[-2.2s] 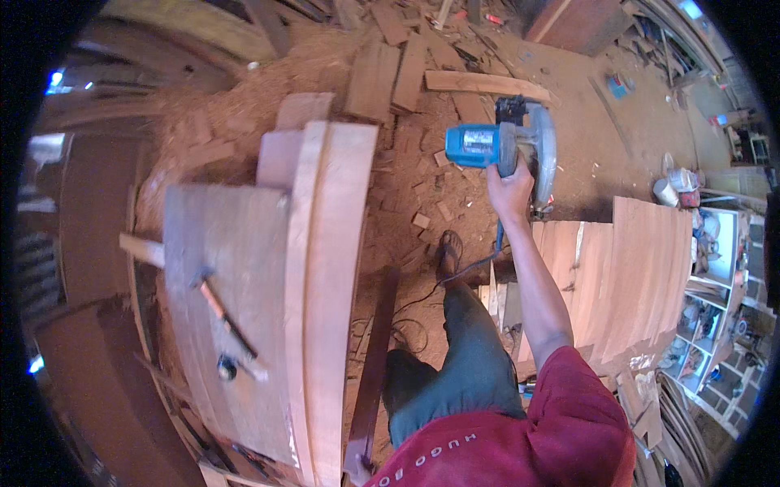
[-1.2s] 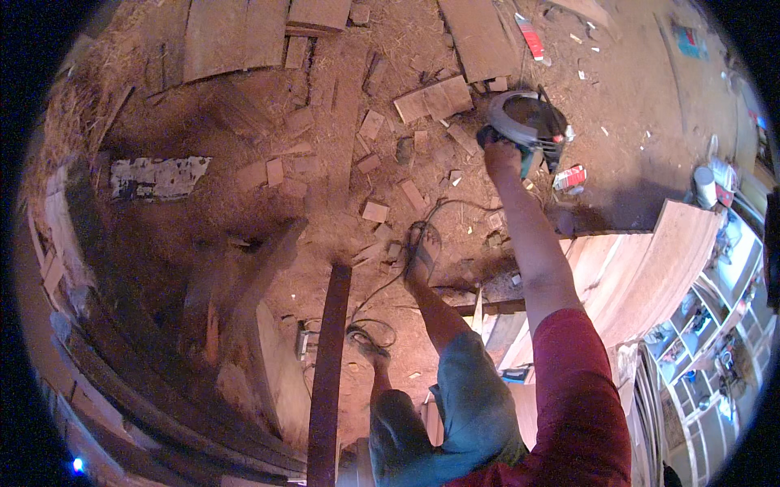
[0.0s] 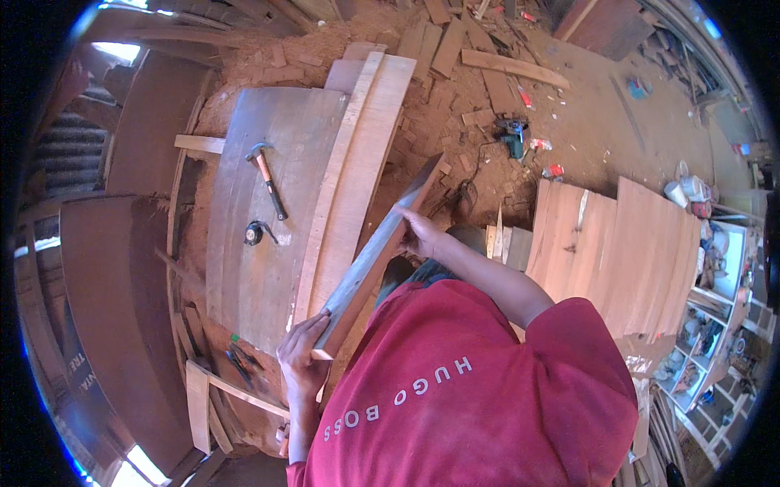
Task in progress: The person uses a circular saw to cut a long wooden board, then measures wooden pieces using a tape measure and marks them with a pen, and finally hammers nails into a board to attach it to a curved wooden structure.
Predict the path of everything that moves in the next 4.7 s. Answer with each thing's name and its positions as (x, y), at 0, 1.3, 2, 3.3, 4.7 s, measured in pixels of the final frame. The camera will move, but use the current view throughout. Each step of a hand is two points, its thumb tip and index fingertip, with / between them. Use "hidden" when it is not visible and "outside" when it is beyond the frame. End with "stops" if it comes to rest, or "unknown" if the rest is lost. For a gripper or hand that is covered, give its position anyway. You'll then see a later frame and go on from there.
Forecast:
narrow dark wood offcut: (375, 253) outside outside hidden hidden
left hand: (331, 336)/(325, 319) outside outside outside (340, 230)/(299, 234)
right hand: (397, 208)/(387, 224) (511, 65)/(507, 65) (534, 166)/(535, 165) (514, 148)/(517, 151) (432, 153)/(434, 156)

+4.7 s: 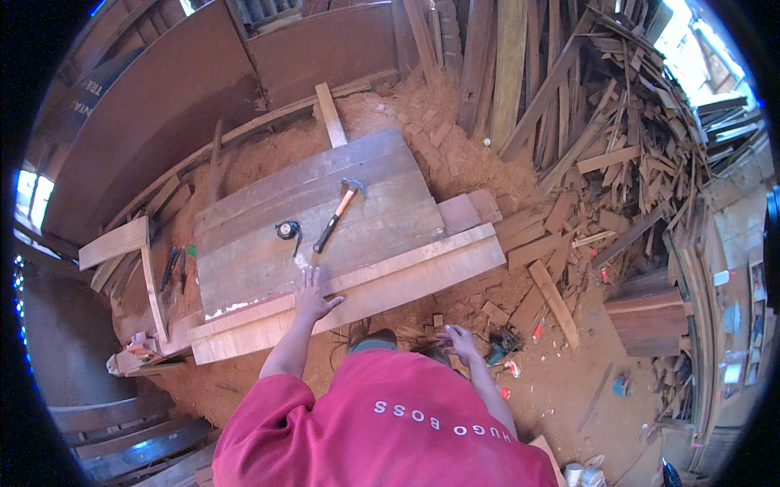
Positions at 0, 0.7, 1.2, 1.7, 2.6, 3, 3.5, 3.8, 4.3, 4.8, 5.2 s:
long pale board with raised strip: (360, 292) (338, 303) (350, 302) (341, 306) (283, 254) (206, 213) (174, 257) stops
black tape measure with yellow blade: (288, 230) (288, 230) (288, 230) (288, 230) (288, 230) (288, 230) (288, 230) (288, 230) (269, 244) (244, 398) (228, 416)
left hand: (343, 302)/(318, 270) (339, 298)/(328, 278) (339, 298)/(329, 278) (339, 299)/(325, 279) (262, 229)/(249, 228) (206, 282)/(198, 268) (226, 403)/(226, 401) (278, 424)/(287, 426) (242, 382)/(237, 383) (249, 398)/(252, 395) (247, 484)/(237, 485)
right hand: (447, 325)/(445, 325) (411, 300)/(407, 305) (427, 254)/(444, 248) (436, 246)/(452, 237) (413, 238)/(420, 227) (230, 264)/(246, 263) (181, 312)/(186, 302) (262, 256)/(268, 243) (272, 252)/(274, 240) (249, 406)/(243, 394) (245, 400)/(243, 400)

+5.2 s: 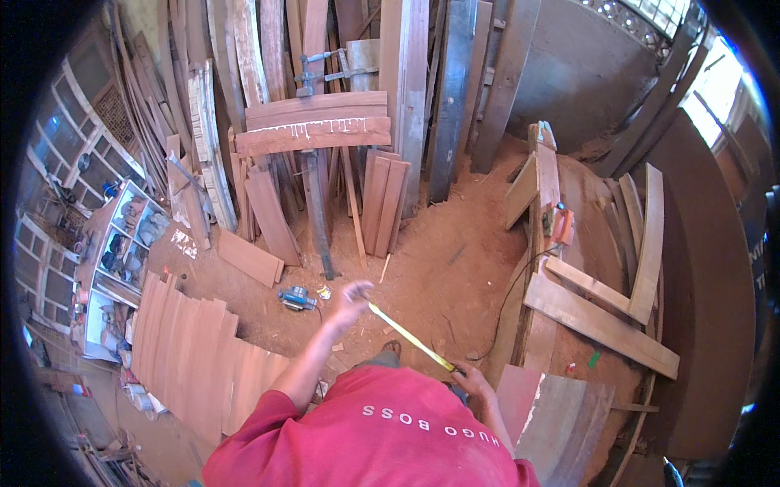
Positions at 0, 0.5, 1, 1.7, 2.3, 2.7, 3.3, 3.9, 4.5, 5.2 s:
black tape measure with yellow blade: (453, 369) (437, 302) (410, 220) (464, 267) (389, 379) (365, 446) outside outside outside outside
left hand: (367, 304)/(371, 286) (345, 246)/(338, 244) (360, 209)/(364, 218) (452, 168)/(452, 169) (484, 258)/(489, 262) (488, 337)/(491, 338) (509, 349)/(512, 349) (501, 347)/(503, 344) (505, 361)/(510, 346) outside
right hand: (453, 373)/(452, 362) (438, 309)/(436, 304) (412, 232)/(408, 229) (452, 280)/(454, 282) (378, 383)/(381, 385) (358, 440)/(364, 445) outside outside outside outside

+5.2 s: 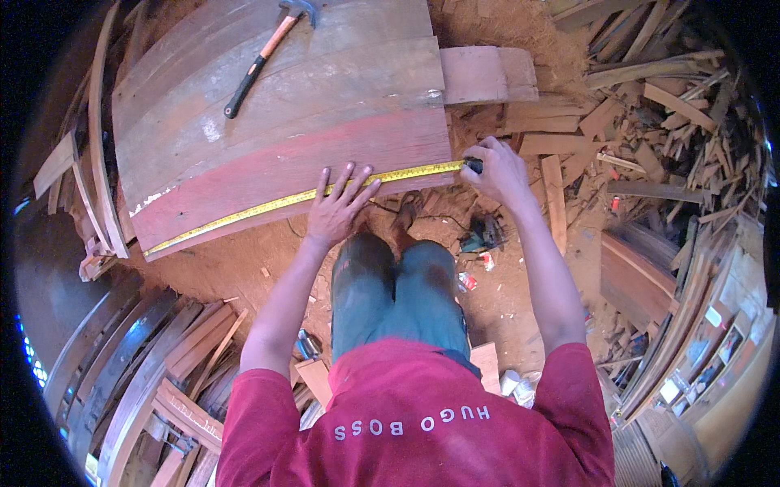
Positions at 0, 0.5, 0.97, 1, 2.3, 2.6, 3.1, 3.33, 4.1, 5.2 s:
black tape measure with yellow blade: (473, 166) (461, 172) (448, 174) (449, 173) (455, 161) (458, 158) (461, 158) (452, 162) stops
left hand: (370, 210)/(380, 181) (356, 207)/(377, 185) (360, 208)/(383, 185) (361, 208)/(383, 185) (413, 205)/(427, 182) (412, 201)/(424, 181) stops
right hand: (465, 172)/(470, 157) (451, 175)/(458, 163) (468, 159)/(464, 144) (472, 155)/(470, 139) (447, 190)/(450, 181) (444, 188)/(447, 180) stops

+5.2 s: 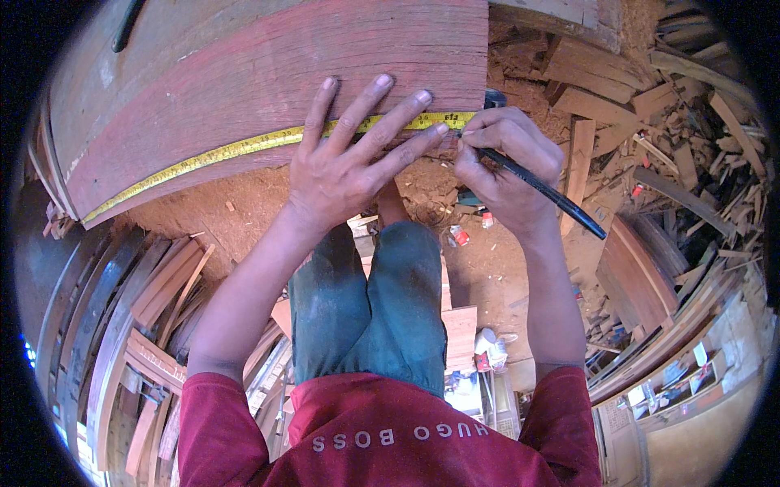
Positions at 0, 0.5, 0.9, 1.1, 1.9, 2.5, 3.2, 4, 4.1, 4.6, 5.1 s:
black tape measure with yellow blade: (494, 101) (493, 101) (493, 102) (489, 102) (509, 122) outside hidden hidden hidden hidden hidden
black pen: (539, 186) (538, 186) (539, 188) (533, 187) (529, 151) outside hidden hidden hidden hidden hidden
right hand: (465, 145)/(476, 137) (466, 144)/(475, 137) (462, 145)/(476, 140) (462, 147)/(474, 141) (506, 141)/(510, 102) outside unknown

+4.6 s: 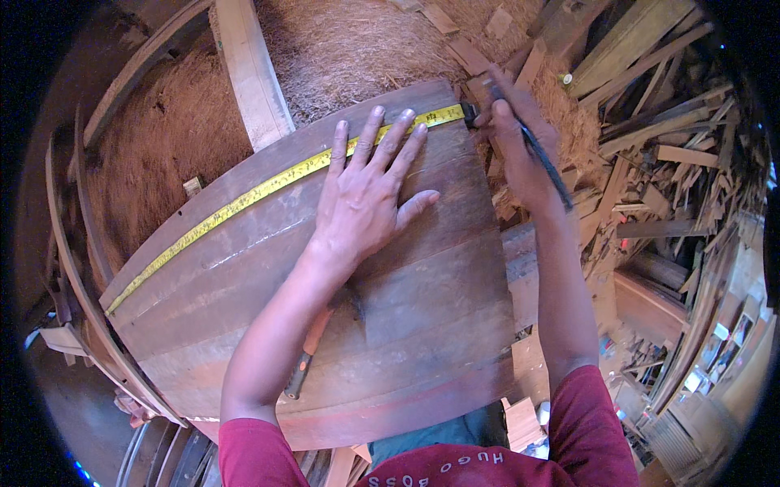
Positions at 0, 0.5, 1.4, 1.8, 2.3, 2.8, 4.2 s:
black tape measure with yellow blade: (468, 113) (451, 113) (452, 111) (452, 110) (458, 106) hidden (470, 101)
black pen: (534, 146) (513, 119) (512, 129) (510, 133) (511, 138) stops
right hand: (493, 104)/(483, 84) (455, 132)/(456, 123) stops

